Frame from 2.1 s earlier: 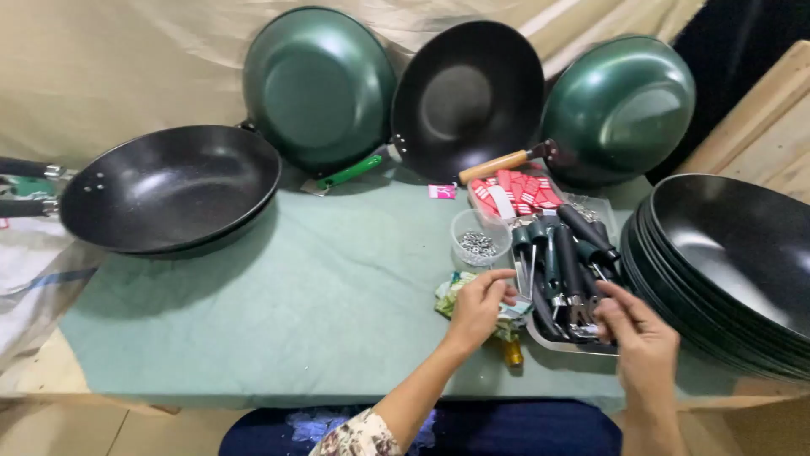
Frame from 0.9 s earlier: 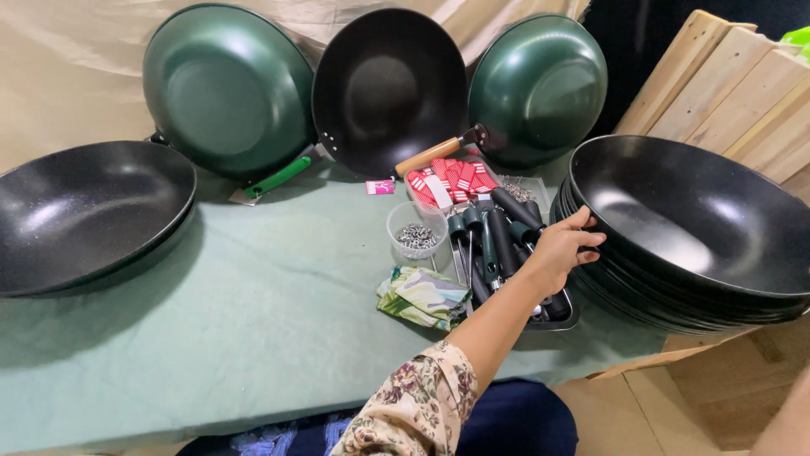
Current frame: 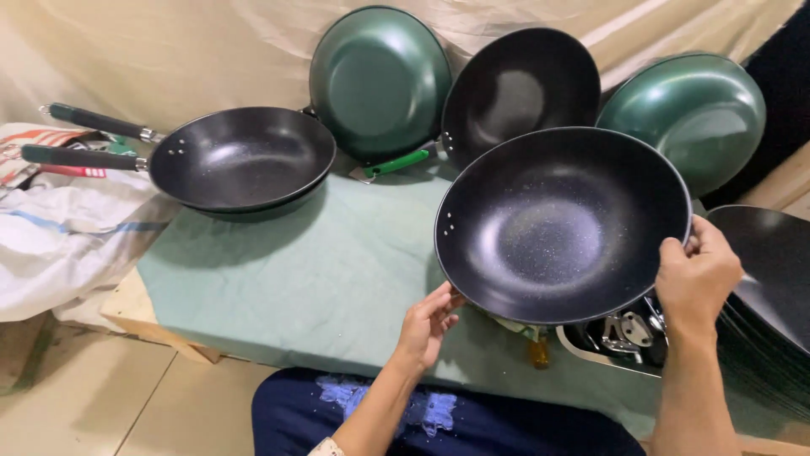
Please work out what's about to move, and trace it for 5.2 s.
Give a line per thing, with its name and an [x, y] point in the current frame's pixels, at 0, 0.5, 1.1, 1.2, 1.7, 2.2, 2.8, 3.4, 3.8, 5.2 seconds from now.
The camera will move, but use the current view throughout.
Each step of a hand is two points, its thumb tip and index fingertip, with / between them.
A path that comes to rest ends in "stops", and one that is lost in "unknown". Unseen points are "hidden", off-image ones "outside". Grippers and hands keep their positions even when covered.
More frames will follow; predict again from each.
green handleless wok with black interior: [563, 225] [511, 223] [459, 213] [456, 216] [418, 198] [399, 236] [400, 248] [397, 242] [404, 241] [408, 234]
green patterned cloth: [521, 327] [521, 327] [521, 327] [521, 327] [521, 327] [521, 327] [521, 327] [521, 327] [521, 327] [443, 321]
left hand: [449, 298]/[458, 278] [447, 327]/[427, 303] [432, 301]/[438, 297] [421, 292]/[428, 291] [330, 219]/[334, 210] [315, 225]/[313, 217] [316, 242]/[314, 237] [350, 298]/[348, 283] [368, 301]/[372, 290] [368, 294]/[365, 280]
right hand: [677, 247]/[674, 253] [600, 206]/[599, 185] [489, 139]/[488, 117] [491, 153]/[486, 132] [491, 268]/[492, 250] [462, 307]/[458, 308] [451, 325]/[442, 319] [434, 306]/[434, 315] [431, 306]/[428, 315] [452, 332]/[461, 310]

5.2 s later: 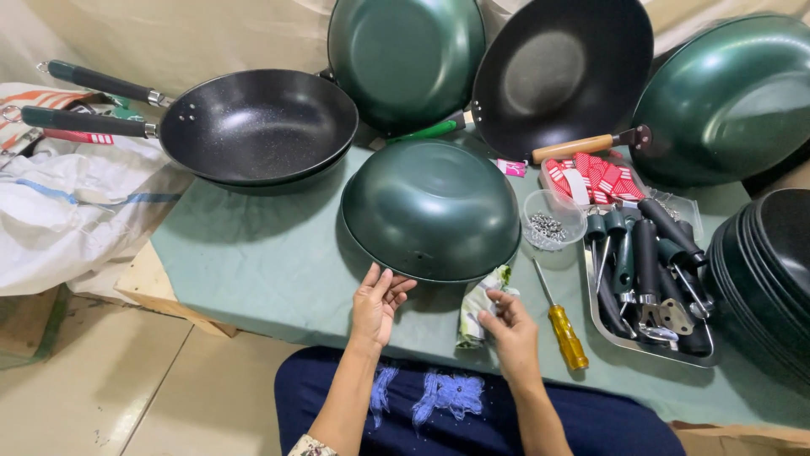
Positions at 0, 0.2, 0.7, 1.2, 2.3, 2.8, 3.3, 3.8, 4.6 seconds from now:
green patterned cloth: [481, 308] [447, 315] [410, 312] [424, 316] [430, 309] stops
left hand: [389, 273]/[385, 258] [390, 273]/[387, 258] [392, 278]/[384, 266] [398, 295]/[372, 274] [540, 214]/[536, 222] stops
right hand: [479, 314]/[489, 292] [447, 312]/[453, 291] [421, 304]/[431, 296] [444, 305]/[446, 303] [540, 224]/[542, 228] [546, 227]/[550, 229] [554, 227]/[554, 229] [553, 213]/[545, 212] [543, 226]/[548, 224]

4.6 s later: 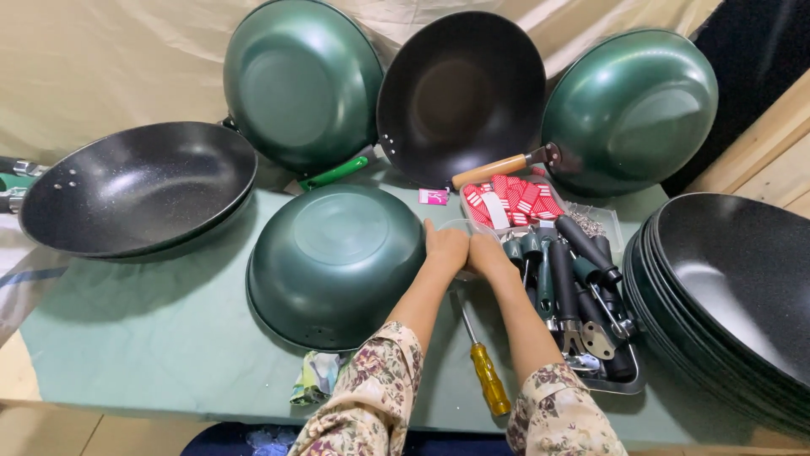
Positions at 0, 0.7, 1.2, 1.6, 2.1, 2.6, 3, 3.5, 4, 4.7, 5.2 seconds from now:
handful of small screws and nuts: hidden hidden [476, 246] [477, 252] [448, 305] [430, 348] [424, 348] [420, 350] [422, 351] [424, 353] [426, 358]
left hand: [456, 243]/[457, 251] [458, 240]/[458, 248] [472, 241]/[476, 236] [475, 244]/[478, 235] [442, 299]/[449, 292] [410, 334]/[429, 331] [402, 336]/[426, 330] [399, 339]/[423, 330] [405, 343]/[425, 329] [421, 355]/[428, 333] [424, 353]/[429, 333]
right hand: [464, 257]/[471, 254] [469, 249]/[468, 247] [477, 244]/[474, 239] [479, 242]/[477, 237] [460, 295]/[452, 287] [437, 341]/[425, 332] [436, 342]/[424, 333] [438, 337]/[426, 331] [440, 340]/[433, 332] [427, 346]/[417, 337] [422, 350]/[415, 339]

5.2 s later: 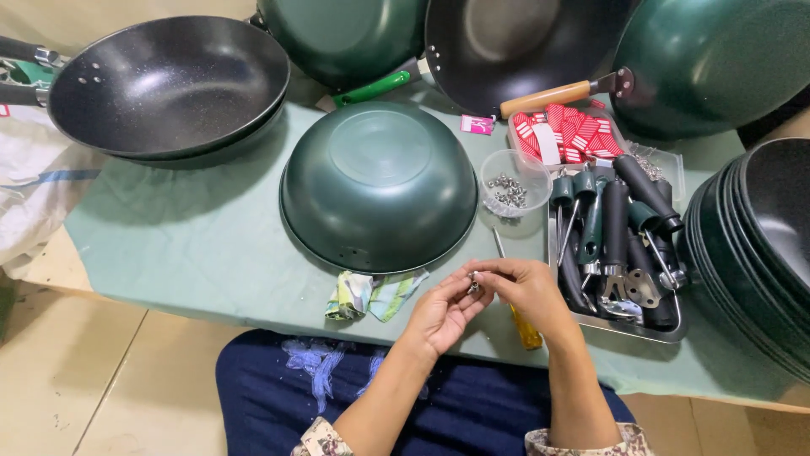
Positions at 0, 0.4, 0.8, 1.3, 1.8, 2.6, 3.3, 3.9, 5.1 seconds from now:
handful of small screws and nuts: [475, 286] [491, 272] [506, 251] [499, 237] [497, 235] [496, 238] [496, 247] [496, 278] [493, 282]
left hand: [471, 281]/[476, 263] [488, 264]/[493, 249] [503, 243]/[507, 228] [497, 232]/[499, 218] [496, 230]/[499, 219] [496, 232]/[496, 221] [495, 250]/[497, 230] [485, 285]/[502, 257] [499, 291]/[522, 269]
right hand: [475, 278]/[468, 267] [491, 261]/[482, 254] [508, 234]/[507, 235] [530, 191]/[523, 187] [495, 190]/[498, 186] [505, 193]/[508, 189] [514, 219]/[513, 214] [500, 278]/[500, 276] [567, 265]/[563, 259]

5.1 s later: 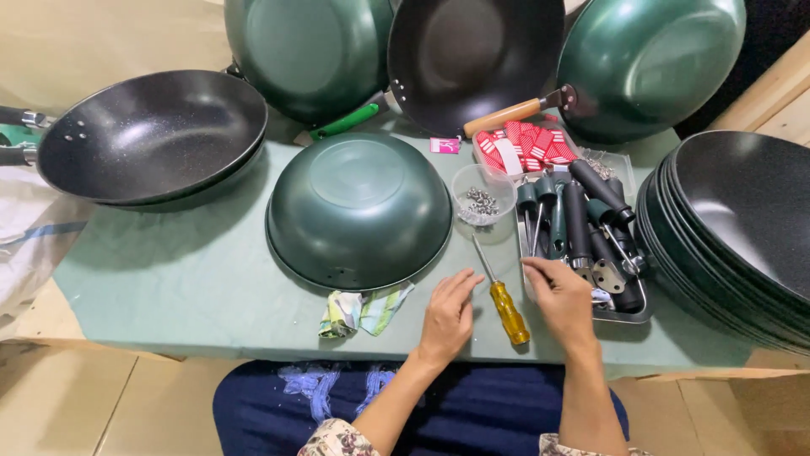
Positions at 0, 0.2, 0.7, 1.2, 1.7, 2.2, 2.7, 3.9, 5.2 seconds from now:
metal handle bracket with three holes: [607, 276] [609, 275] [611, 274] [614, 281] [618, 279] [612, 283] [606, 279] [384, 265] [344, 264]
left hand: [466, 300]/[483, 276] [520, 297]/[538, 283] [599, 314]/[602, 291] [607, 307]/[602, 286] [602, 315]/[601, 288] [592, 314]/[593, 292] [565, 292]/[572, 278] [400, 279]/[404, 267] [322, 282]/[325, 282]
right hand: [524, 268]/[519, 263] [600, 268]/[602, 261] [608, 286]/[625, 274] [613, 283]/[634, 287] [604, 284]/[614, 288] [604, 280]/[612, 286] [629, 285]/[625, 284] [414, 274]/[413, 247] [401, 278]/[403, 264]

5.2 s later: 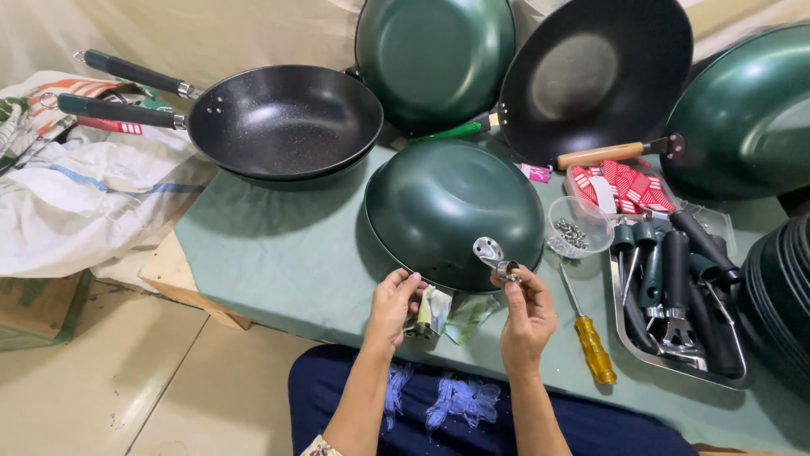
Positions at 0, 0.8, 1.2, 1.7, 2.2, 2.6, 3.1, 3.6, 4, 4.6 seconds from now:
metal handle bracket with three holes: [495, 260] [484, 277] [481, 279] [483, 284] [488, 281] [472, 282] [464, 278] stops
left hand: [419, 276]/[418, 276] [434, 282]/[433, 291] [430, 272]/[436, 282] [438, 283]/[429, 291] [456, 282]/[450, 287] [451, 272]/[473, 277] [461, 273]/[462, 292] [464, 270]/[473, 276] stops
right hand: [514, 285]/[516, 273] [487, 318]/[492, 305] [485, 319]/[490, 306] [487, 323]/[491, 310] [491, 322]/[496, 309] [474, 325]/[478, 310] [464, 320]/[468, 309] stops

